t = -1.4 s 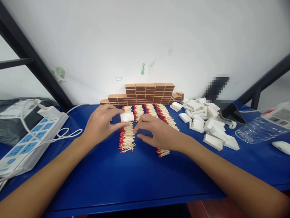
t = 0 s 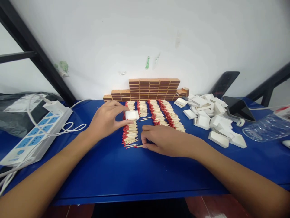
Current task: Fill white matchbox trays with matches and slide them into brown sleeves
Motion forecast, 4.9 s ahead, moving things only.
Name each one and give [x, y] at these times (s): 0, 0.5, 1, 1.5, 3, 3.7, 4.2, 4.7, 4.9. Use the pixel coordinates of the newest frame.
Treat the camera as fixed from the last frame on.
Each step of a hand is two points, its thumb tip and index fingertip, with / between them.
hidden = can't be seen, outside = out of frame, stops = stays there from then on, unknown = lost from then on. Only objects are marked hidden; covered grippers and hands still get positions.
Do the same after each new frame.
white matchbox tray: [132, 115] [138, 123] [138, 123] [134, 117] [131, 112] [133, 114] [133, 116] [137, 120] [138, 121]
red-tipped match: [140, 147] [137, 125] hidden hidden hidden hidden hidden hidden hidden
red-tipped match: [145, 120] [145, 120] [145, 120] [145, 120] [145, 119] [145, 121] [142, 119] [138, 117] hidden
left hand: [132, 121]/[128, 111] [140, 132]/[137, 118] [140, 131]/[136, 118] [134, 123]/[129, 112] [133, 119]/[127, 110] [133, 120]/[128, 111] [135, 122]/[129, 112] [140, 126]/[135, 116] [140, 126]/[136, 116]
right hand: [147, 145]/[148, 148] [142, 124]/[143, 126] [145, 124]/[144, 126] [136, 146]/[136, 148] [147, 119]/[148, 118] [147, 118]/[148, 118] [146, 114]/[148, 116] [141, 116]/[141, 120] [141, 118]/[141, 121]

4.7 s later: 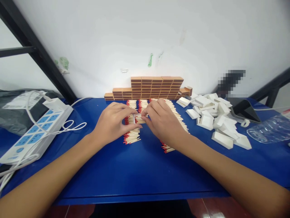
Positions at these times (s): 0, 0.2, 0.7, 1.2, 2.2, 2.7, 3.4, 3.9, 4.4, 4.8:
white matchbox tray: [140, 119] [140, 120] [135, 113] [133, 113] [134, 113] [135, 115] [141, 122] [136, 114] stops
red-tipped match: hidden hidden hidden hidden [136, 145] [138, 145] [141, 120] hidden hidden hidden
left hand: [142, 125]/[138, 115] [142, 125]/[138, 115] [136, 120]/[131, 110] [135, 118]/[130, 110] [135, 119]/[130, 111] [136, 121]/[131, 111] [143, 131]/[139, 117] [136, 120]/[131, 111] stops
right hand: [143, 115]/[143, 119] [143, 117]/[143, 120] [141, 122]/[140, 124] [139, 142]/[138, 146] [141, 143]/[141, 144] [143, 141]/[145, 145] [146, 119]/[146, 122] [137, 145]/[136, 146] stops

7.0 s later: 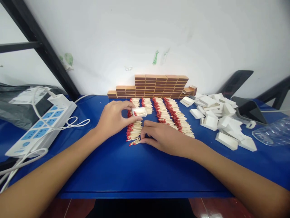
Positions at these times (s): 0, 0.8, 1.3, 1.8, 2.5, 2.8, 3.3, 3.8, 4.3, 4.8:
white matchbox tray: [140, 111] [142, 115] [141, 114] [144, 120] [141, 115] [141, 117] [145, 120] [141, 114] [141, 115] [144, 119]
red-tipped match: [137, 143] [143, 116] hidden hidden hidden hidden hidden hidden hidden hidden
red-tipped match: [134, 143] [134, 143] [135, 147] [144, 118] hidden hidden hidden hidden hidden hidden
red-tipped match: hidden hidden hidden hidden [132, 143] [140, 126] hidden hidden hidden hidden
red-tipped match: hidden hidden hidden hidden hidden [139, 144] [139, 144] [138, 145] [138, 145] [145, 115]
left hand: [141, 118]/[135, 109] [144, 124]/[138, 112] [141, 120]/[136, 111] [147, 128]/[142, 116] [139, 120]/[137, 112] [140, 122]/[137, 112] [146, 129]/[142, 116] [139, 120]/[136, 110] [140, 122]/[137, 111] [144, 127]/[140, 115]
right hand: [143, 140]/[143, 141] [148, 120]/[148, 121] [142, 143]/[142, 146] [150, 118]/[150, 119] [138, 141]/[138, 143] [145, 127]/[146, 128] [150, 118]/[149, 119] [143, 140]/[140, 140] [142, 144]/[142, 145] [149, 118]/[151, 120]

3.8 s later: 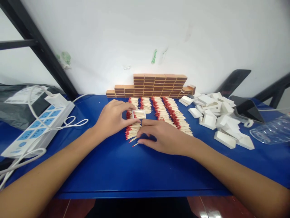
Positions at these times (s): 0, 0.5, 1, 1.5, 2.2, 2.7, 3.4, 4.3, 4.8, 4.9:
red-tipped match: [136, 145] [136, 145] [143, 115] hidden hidden hidden hidden hidden hidden hidden
left hand: [138, 119]/[134, 110] [139, 122]/[135, 111] [143, 127]/[138, 114] [140, 120]/[136, 111] [139, 120]/[135, 111] [139, 120]/[135, 111] [138, 120]/[135, 111] [140, 120]/[135, 111] [138, 119]/[134, 110] [138, 119]/[134, 111]
right hand: [141, 140]/[139, 140] [141, 143]/[141, 144] [147, 117]/[149, 119] [143, 125]/[143, 127] [138, 139]/[135, 141] [138, 140]/[138, 142] [143, 125]/[145, 127] [143, 125]/[143, 126] [141, 131]/[141, 132] [142, 130]/[141, 132]

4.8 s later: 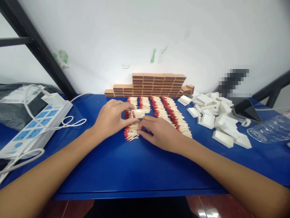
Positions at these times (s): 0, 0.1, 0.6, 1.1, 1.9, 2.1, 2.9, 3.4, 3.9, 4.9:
white matchbox tray: [138, 113] [139, 113] [137, 113] [141, 117] [142, 120] [141, 116] [139, 113] [138, 113] [138, 116] [138, 113]
left hand: [137, 118]/[134, 110] [137, 118]/[133, 110] [136, 118]/[132, 110] [141, 124]/[136, 111] [144, 129]/[140, 117] [142, 124]/[137, 113] [138, 120]/[134, 109] [137, 120]/[133, 109] [138, 123]/[134, 112] [140, 119]/[133, 110]
right hand: [140, 131]/[140, 132] [141, 130]/[140, 132] [140, 132]/[140, 134] [148, 114]/[149, 116] [145, 122]/[148, 124] [144, 122]/[146, 124] [139, 137]/[140, 137] [141, 134]/[142, 135] [144, 121]/[148, 124] [144, 141]/[145, 141]

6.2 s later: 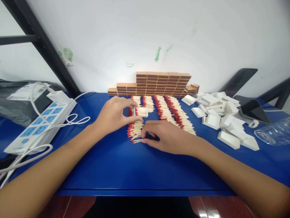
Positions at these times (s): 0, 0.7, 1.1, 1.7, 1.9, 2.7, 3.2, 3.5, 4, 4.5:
white matchbox tray: [141, 111] [144, 115] [142, 113] [140, 112] [140, 112] [142, 113] [147, 117] [143, 112] stops
red-tipped match: [138, 141] [144, 116] hidden hidden hidden hidden hidden hidden hidden hidden
left hand: [143, 118]/[137, 108] [145, 124]/[139, 112] [143, 121]/[137, 109] [141, 118]/[136, 108] [141, 118]/[136, 108] [141, 120]/[137, 110] [148, 126]/[143, 113] [144, 118]/[138, 110] stops
right hand: [145, 140]/[146, 141] [150, 117]/[151, 119] [148, 120]/[149, 121] [143, 136]/[144, 138] [144, 136]/[145, 138] [146, 134]/[148, 137] [152, 115]/[151, 116] [146, 128]/[145, 129] [143, 140]/[142, 142] [151, 139]/[153, 141]

